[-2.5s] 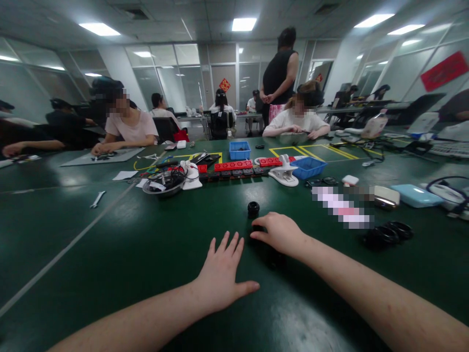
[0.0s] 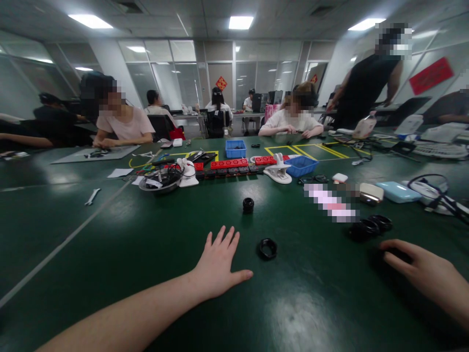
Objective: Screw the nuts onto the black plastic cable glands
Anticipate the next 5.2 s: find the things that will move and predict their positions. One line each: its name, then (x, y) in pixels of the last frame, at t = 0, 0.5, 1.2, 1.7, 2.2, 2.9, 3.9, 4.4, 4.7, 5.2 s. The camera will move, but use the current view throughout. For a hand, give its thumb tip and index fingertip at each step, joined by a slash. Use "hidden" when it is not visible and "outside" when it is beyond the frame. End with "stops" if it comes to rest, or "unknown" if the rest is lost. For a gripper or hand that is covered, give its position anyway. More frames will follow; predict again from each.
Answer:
black plastic hex nut: (267, 248) (267, 248) (267, 248) (267, 245) (269, 227) (303, 225) (366, 288) (385, 273) (397, 264) (417, 248)
right hand: (380, 255)/(380, 250) (377, 246)/(383, 241) (287, 264)/(282, 240) (262, 253)/(259, 236) (266, 232)/(263, 221) (296, 227)/(297, 218) (352, 293)/(350, 274) unknown

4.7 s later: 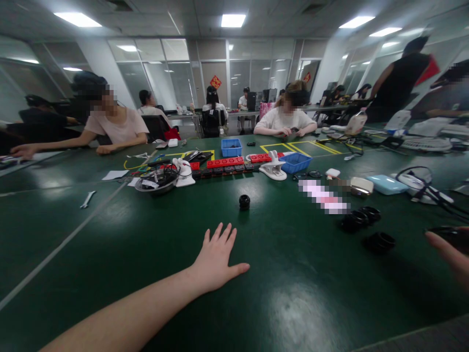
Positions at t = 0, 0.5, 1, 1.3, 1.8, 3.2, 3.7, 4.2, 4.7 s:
black plastic hex nut: (385, 250) (403, 235) (387, 237) stops
black plastic cable gland: (244, 202) (244, 202) (244, 202) (244, 202) (244, 202) (234, 250) (239, 255) (244, 260) (250, 267)

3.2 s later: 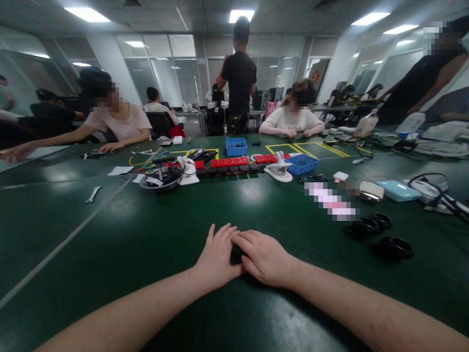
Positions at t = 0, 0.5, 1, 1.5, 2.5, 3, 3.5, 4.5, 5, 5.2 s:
black plastic cable gland: (237, 253) (242, 259) (248, 266) (254, 274) (254, 268) (253, 268) (254, 266) (249, 270) stops
left hand: (246, 263)/(241, 232) (257, 288)/(254, 247) (259, 299)/(265, 266) (257, 296)/(263, 260) (252, 288)/(257, 258) (255, 289)/(257, 257) (253, 287)/(256, 257) (252, 285)/(255, 264) (255, 289)/(252, 269) (253, 288)/(255, 266)
right hand: (243, 257)/(231, 242) (240, 314)/(225, 261) (243, 319)/(223, 278) (253, 290)/(241, 260) (251, 281)/(243, 255) (250, 283)/(242, 256) (250, 281)/(244, 248) (258, 277)/(242, 271) (265, 278)/(248, 282) (262, 273)/(255, 290)

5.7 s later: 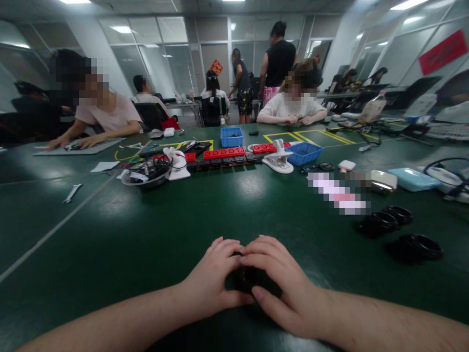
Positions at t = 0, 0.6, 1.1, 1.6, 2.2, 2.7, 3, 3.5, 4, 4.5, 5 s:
right hand: (258, 291)/(240, 268) (249, 290)/(238, 280) (260, 301)/(240, 310) (242, 300)/(241, 263) (253, 292)/(236, 283) (264, 305)/(244, 312) (253, 292)/(242, 266) (259, 297)/(235, 291) (257, 300)/(251, 315) (244, 295)/(245, 269) (261, 299)/(243, 302)

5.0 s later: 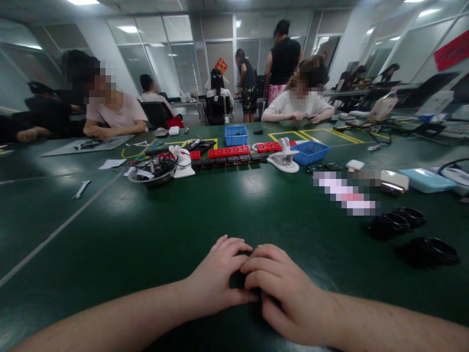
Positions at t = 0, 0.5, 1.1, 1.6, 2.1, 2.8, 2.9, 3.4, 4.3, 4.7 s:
black plastic cable gland: (245, 279) (247, 279) (255, 277) (246, 279) (256, 276) (245, 277) stops
right hand: (267, 298)/(248, 300) (273, 301)/(247, 290) (254, 291)/(246, 275) (268, 297)/(246, 303) (250, 295)/(249, 265) (269, 295)/(247, 296) (266, 291)/(251, 303) (273, 296)/(251, 303) (269, 297)/(247, 298) (271, 295)/(257, 314)

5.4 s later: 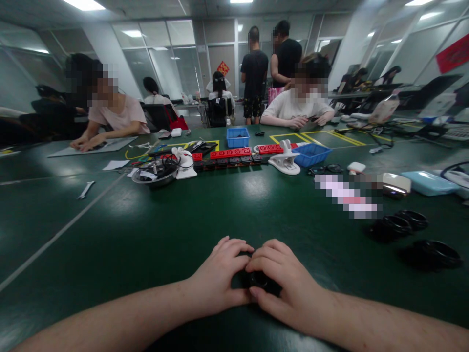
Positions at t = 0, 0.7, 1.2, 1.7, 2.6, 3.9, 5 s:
left hand: (254, 297)/(258, 272) (252, 295)/(262, 264) (255, 300)/(261, 266) (253, 296)/(259, 270) (256, 299)/(261, 263) (257, 300)/(257, 274) (253, 297)/(259, 272)
right hand: (256, 288)/(248, 279) (267, 300)/(257, 320) (255, 293)/(249, 260) (262, 289)/(247, 290) (272, 295)/(244, 282) (271, 295)/(251, 303) (262, 289)/(246, 280)

